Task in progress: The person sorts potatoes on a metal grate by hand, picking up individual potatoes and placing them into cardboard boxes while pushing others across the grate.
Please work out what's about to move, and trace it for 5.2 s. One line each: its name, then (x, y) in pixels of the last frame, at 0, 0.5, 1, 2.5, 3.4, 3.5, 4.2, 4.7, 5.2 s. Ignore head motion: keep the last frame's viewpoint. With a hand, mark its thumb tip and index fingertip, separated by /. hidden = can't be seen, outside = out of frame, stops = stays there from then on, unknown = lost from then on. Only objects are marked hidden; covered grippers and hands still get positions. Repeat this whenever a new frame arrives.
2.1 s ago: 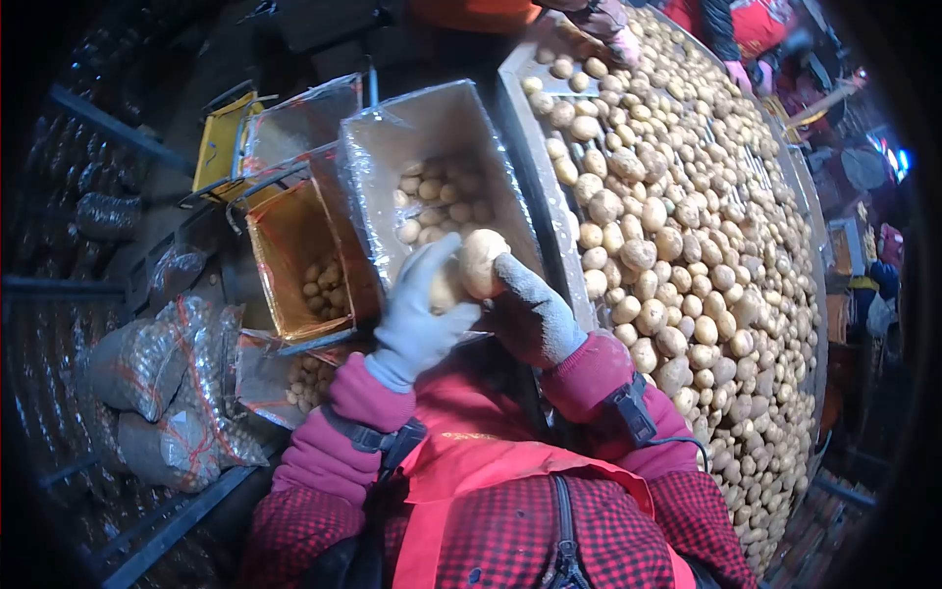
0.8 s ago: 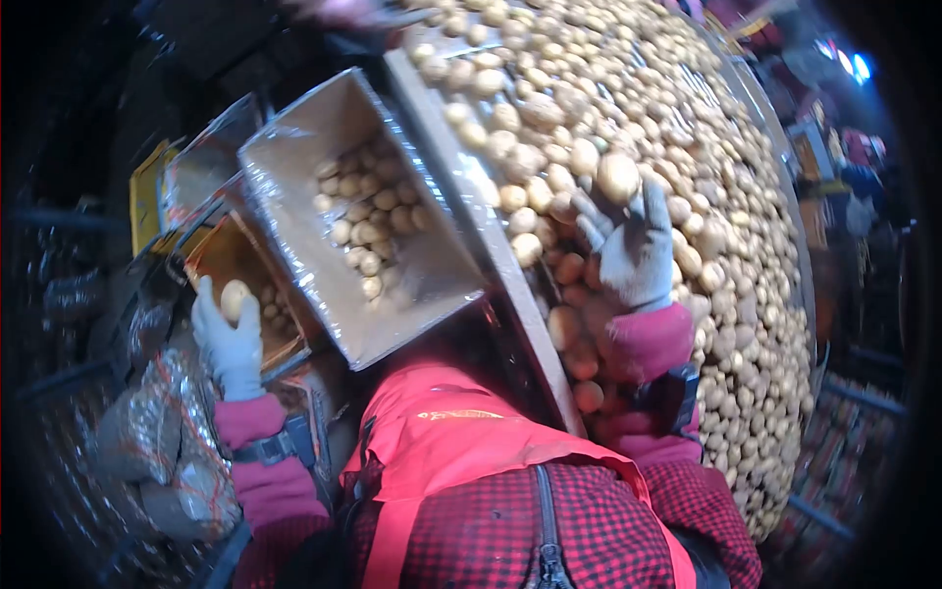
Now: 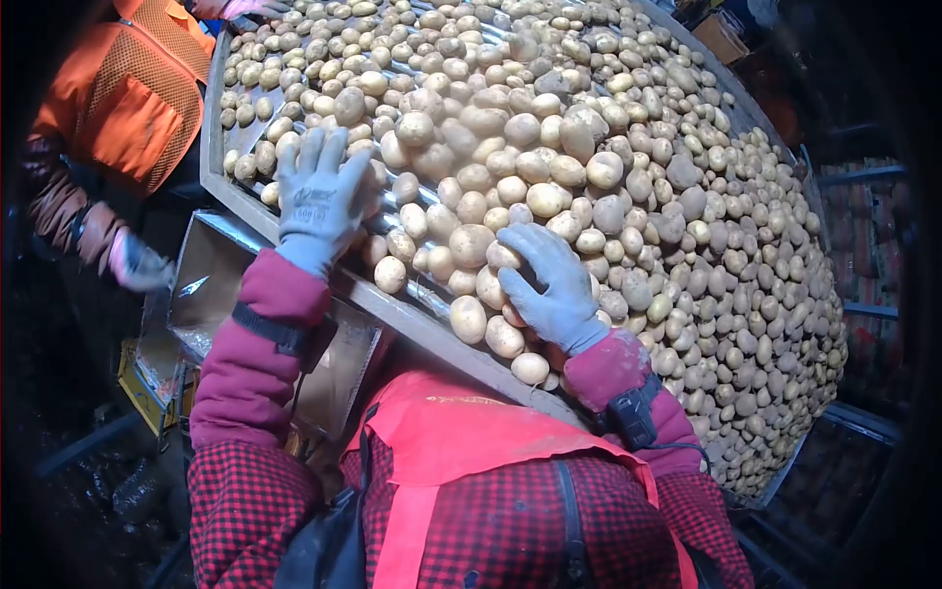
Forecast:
handful of small potatoes: hidden hidden (511, 208) (488, 177) (490, 165) (490, 167) (485, 175) (474, 140) (476, 150)
left hand: (363, 188)/(367, 153) (419, 269)/(416, 252) (471, 138)/(469, 85) (450, 135)/(452, 110) (396, 123)/(412, 107) (395, 125)/(406, 91) (295, 501)/(290, 502) (276, 401)/(262, 382) (371, 96)/(378, 86)
right hand: (506, 274)/(506, 237) (512, 257)/(509, 226) (521, 185)/(495, 170) (486, 161)/(472, 133) (498, 147)/(467, 135) (497, 155)/(470, 135) (473, 187)/(463, 150) (481, 113)/(455, 104) (477, 133)/(449, 122)

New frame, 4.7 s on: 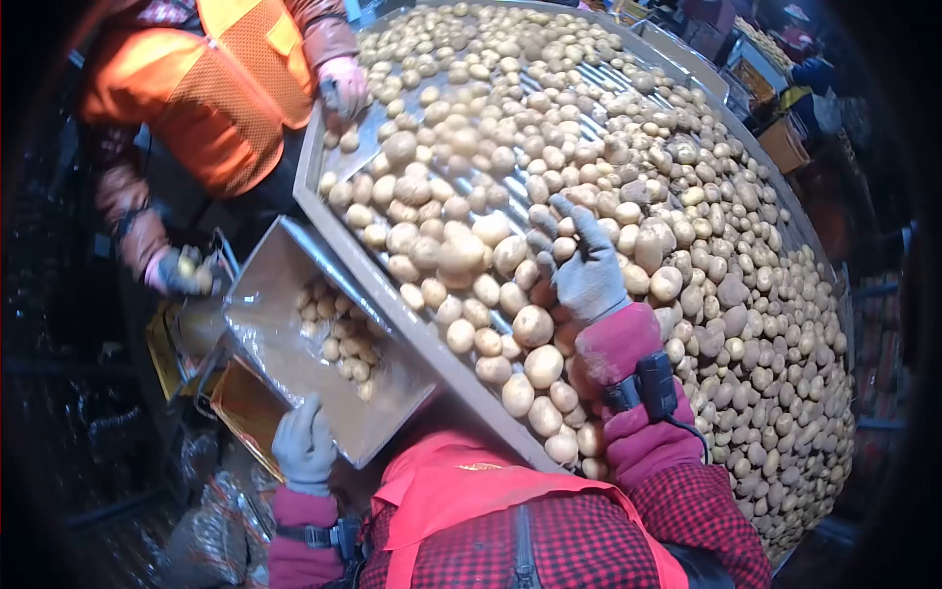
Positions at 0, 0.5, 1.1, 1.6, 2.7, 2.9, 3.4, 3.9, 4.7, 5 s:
left hand: (321, 418)/(313, 397) (474, 164)/(482, 157) (516, 174)/(518, 155) (585, 160)/(588, 137) (514, 118)/(521, 106) (554, 163)/(549, 149) (593, 187)/(598, 164) (502, 128)/(504, 117) (489, 109)/(497, 101) (499, 114)/(499, 106)
right hand: (578, 217)/(555, 200) (568, 231)/(546, 215) (590, 213)/(555, 210) (606, 219)/(558, 220) (593, 217)/(553, 217) (594, 227)/(557, 220) (606, 215)/(566, 206) (601, 219)/(566, 211) (595, 220)/(554, 214) (595, 217)/(557, 212)

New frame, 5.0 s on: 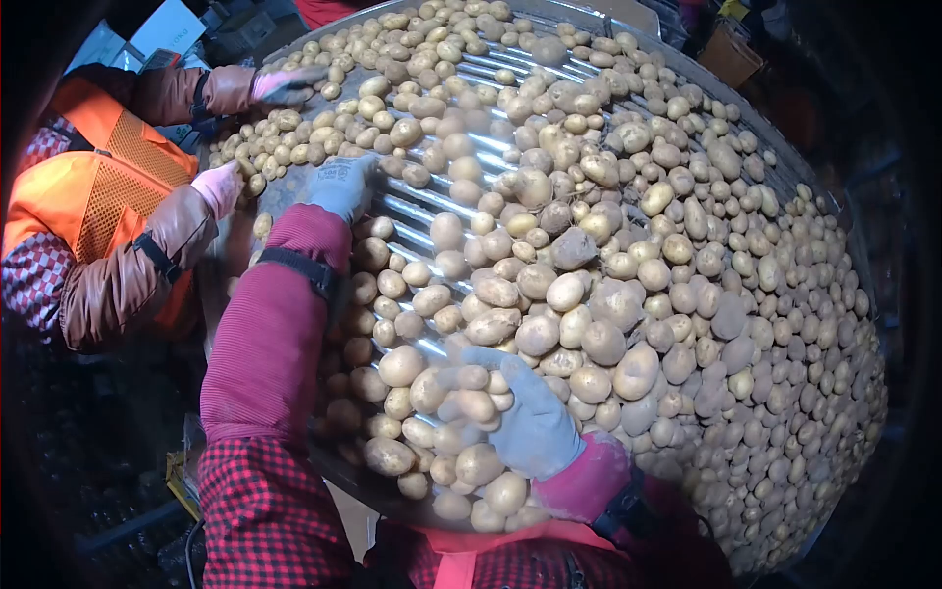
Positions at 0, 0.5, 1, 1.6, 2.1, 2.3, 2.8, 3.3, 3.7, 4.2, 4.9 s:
handful of small potatoes: (477, 393) (473, 388) (475, 394) (483, 397) (484, 396) (481, 395) (489, 402) (517, 429) (538, 448) (525, 416) (538, 431)
left hand: (370, 188)/(367, 175) (436, 278)/(434, 257) (352, 151)/(356, 132) (344, 172)/(343, 152) (370, 138)/(379, 132) (385, 138)/(386, 131) (409, 154)/(408, 136) (503, 465)/(542, 435) (509, 481)/(535, 454) (355, 265)/(360, 236) (517, 443)/(541, 411)
right hand: (504, 359)/(453, 361) (513, 336)/(471, 370) (520, 361)/(467, 354) (516, 356)/(458, 359) (516, 359)/(457, 360) (511, 359)/(455, 357) (504, 371)/(460, 361) (534, 352)/(486, 356) (556, 395)/(514, 387) (565, 375)/(512, 365) (567, 379)/(504, 379)

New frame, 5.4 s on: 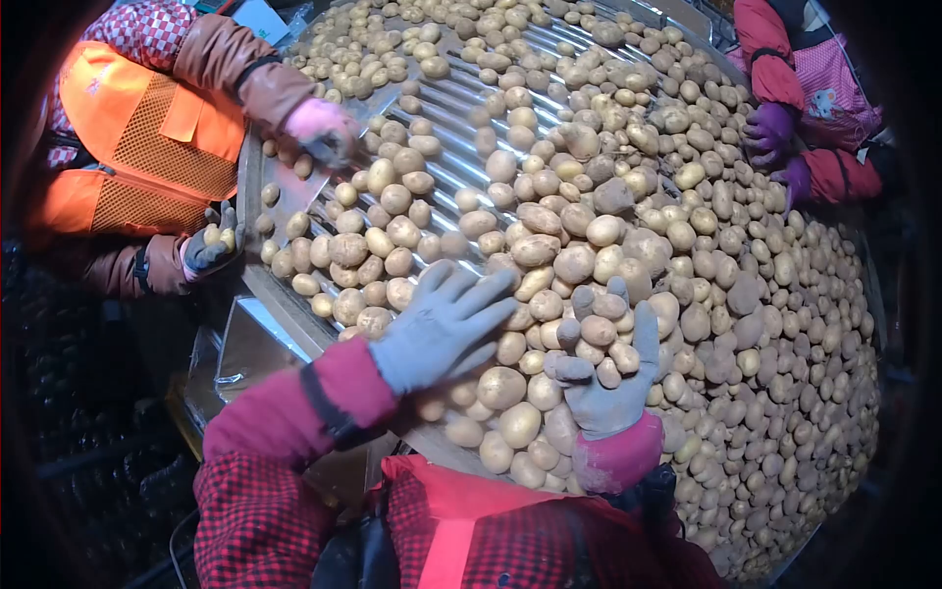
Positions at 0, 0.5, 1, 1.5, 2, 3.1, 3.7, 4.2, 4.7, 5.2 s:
handful of small potatoes: (603, 336) (640, 336) (634, 324) (639, 320) (625, 337) (292, 450) hidden hidden hidden hidden
left hand: (491, 348)/(512, 306) (581, 328)/(611, 297) (486, 152)/(493, 113) (600, 219)/(614, 205) (398, 402)/(379, 354) (380, 525)/(364, 520) (373, 529)/(356, 523) (405, 448)/(397, 422) (525, 239)/(529, 187) (370, 334)/(362, 298)
right hand: (644, 315)/(611, 287) (684, 311)/(662, 281) (679, 312)/(645, 282) (679, 303)/(644, 275) (674, 307)/(656, 294) (269, 422)/(265, 425) (253, 434)/(254, 433) (516, 410)/(482, 385) (605, 392)/(579, 349) (578, 373)/(555, 330)

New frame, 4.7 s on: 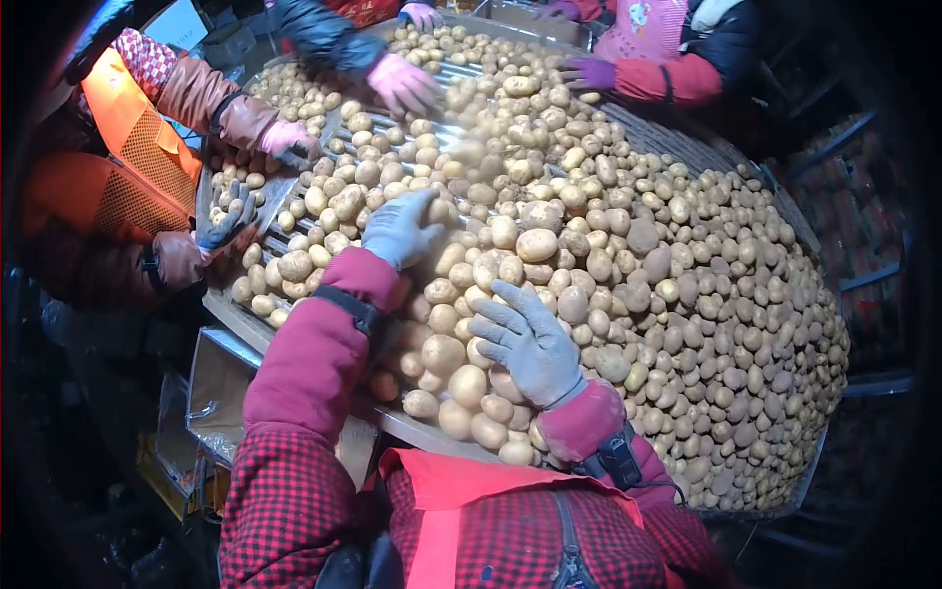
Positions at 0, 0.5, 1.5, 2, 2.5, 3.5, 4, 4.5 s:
large blemished potato: (369, 345) (369, 345) (332, 394) (264, 427) hidden hidden hidden hidden
round golden potato: hidden hidden hidden hidden hidden (370, 408) (358, 445) (370, 463)
long dusty potato: hidden hidden hidden hidden hidden (513, 324) (469, 397) (469, 397)
left hand: (439, 227)/(436, 188) (326, 314)/(317, 285) (335, 408)/(350, 370) (265, 433)/(278, 419) (350, 402)/(330, 368) (375, 429)/(366, 380) (383, 452)/(361, 425) (371, 453)/(374, 434)
right hand: (522, 311)/(494, 288) (497, 304)/(472, 280) (382, 304)/(392, 274) (310, 345)/(310, 343) (418, 402)/(410, 371) (495, 343)/(479, 316) (433, 383)/(441, 347) (433, 404)/(429, 365)

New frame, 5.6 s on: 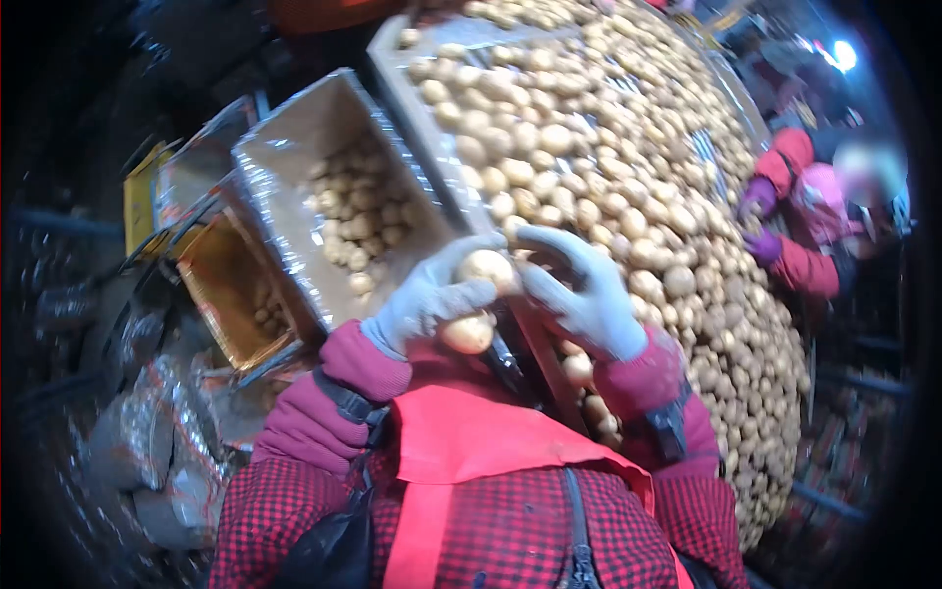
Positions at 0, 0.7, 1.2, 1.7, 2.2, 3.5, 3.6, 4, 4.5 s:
round tan potato: hidden (491, 277) (245, 413) hidden hidden hidden hidden hidden hidden
left hand: (493, 290)/(499, 248) (392, 301)/(392, 264) (247, 407)/(236, 399) (423, 219)/(423, 171) (693, 192)/(721, 186) (655, 122)/(660, 123) (660, 129)/(668, 125) (699, 138)/(710, 126) (670, 114)/(671, 110)
right hand: (525, 276)/(522, 232) (488, 297)/(500, 231) (416, 339)/(405, 296) (540, 242)/(540, 197) (658, 207)/(651, 186) (713, 220)/(680, 193) (718, 226)/(686, 199) (707, 232)/(688, 211) (704, 233)/(687, 212)

